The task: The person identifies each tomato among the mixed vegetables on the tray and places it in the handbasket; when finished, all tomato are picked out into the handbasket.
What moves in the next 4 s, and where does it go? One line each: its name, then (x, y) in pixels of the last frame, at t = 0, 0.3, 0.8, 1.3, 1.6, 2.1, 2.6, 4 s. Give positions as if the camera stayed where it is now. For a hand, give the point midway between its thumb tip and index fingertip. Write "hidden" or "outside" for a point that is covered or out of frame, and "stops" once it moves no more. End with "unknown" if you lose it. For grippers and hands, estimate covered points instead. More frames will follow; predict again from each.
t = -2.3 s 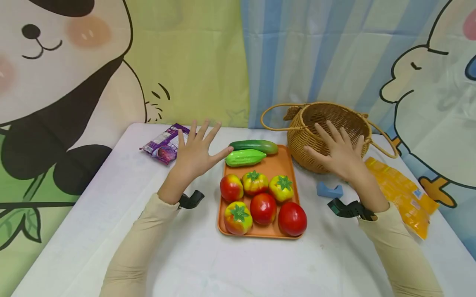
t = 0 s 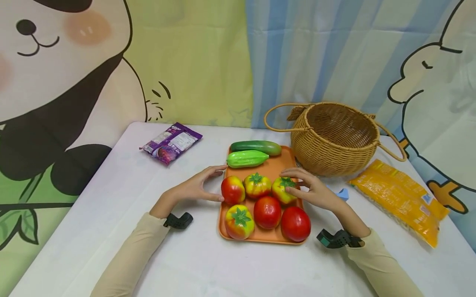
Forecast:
yellow-red tomato with green stem: (284, 190) (284, 190) (285, 189) (286, 188) (287, 188) (294, 182) (296, 175) (325, 141)
right hand: (282, 184) (281, 188) (283, 187) (285, 186) (286, 185) (293, 180) (296, 173) (328, 140)

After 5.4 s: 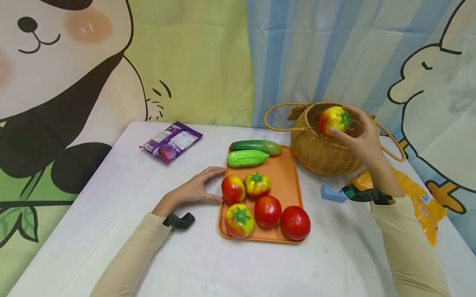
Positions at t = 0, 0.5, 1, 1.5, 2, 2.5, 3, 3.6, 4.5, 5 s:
yellow-red tomato with green stem: (334, 121) (330, 122) (328, 125) (325, 128) (322, 130) (336, 139) stops
right hand: (338, 117) (331, 117) (326, 122) (322, 127) (320, 130) (320, 131) (320, 131) (323, 130) (329, 133) (330, 144)

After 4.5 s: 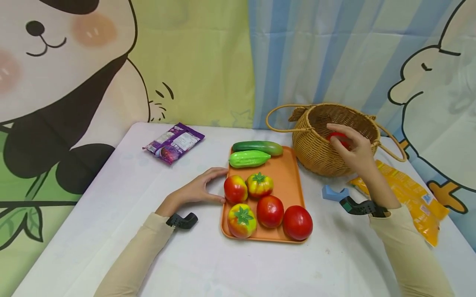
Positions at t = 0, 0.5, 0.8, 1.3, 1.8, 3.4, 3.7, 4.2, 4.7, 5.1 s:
large deep red tomato: (297, 223) (297, 223) (297, 223) (297, 223) (297, 223) (297, 223) (297, 223) (299, 222) (305, 214) (306, 208)
right hand: (330, 133) (331, 144) (330, 154) (319, 176) (303, 190) (298, 222) (298, 221) (301, 219) (307, 212) (309, 206)

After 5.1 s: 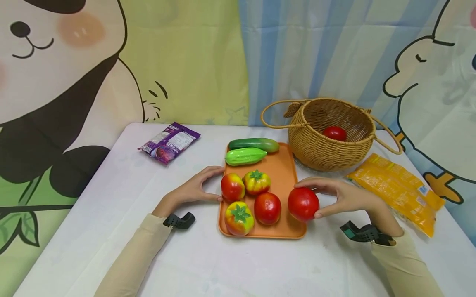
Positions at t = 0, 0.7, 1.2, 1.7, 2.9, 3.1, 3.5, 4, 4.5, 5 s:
large deep red tomato: (303, 204) (310, 179) (315, 162) (324, 140) (329, 118) (328, 116) (324, 117) (318, 126) (318, 129) hidden
right hand: (306, 202) (315, 179) (320, 162) (329, 139) (334, 113) (331, 111) (327, 113) (320, 126) (318, 129) (317, 129)

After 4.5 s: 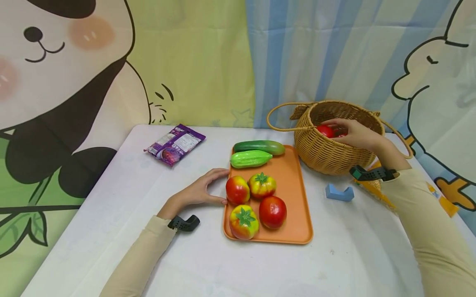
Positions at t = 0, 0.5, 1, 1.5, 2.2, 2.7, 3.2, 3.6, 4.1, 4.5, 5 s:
right hand: (325, 132) (324, 132) (324, 132) (330, 127) (331, 131) (333, 137) (326, 151) (312, 166) (304, 176) (293, 186) (282, 197)

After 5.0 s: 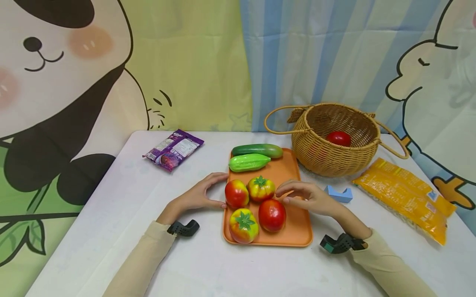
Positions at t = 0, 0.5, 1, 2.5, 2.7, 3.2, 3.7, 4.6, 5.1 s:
red tomato with orange tinge: (272, 215) (271, 219) (270, 223) (278, 215) (281, 212) (290, 202) (303, 188) (331, 156) (347, 144)
right hand: (280, 199) (272, 211) (270, 221) (280, 214) (282, 211) (293, 202) (309, 189) (338, 155) (355, 142)

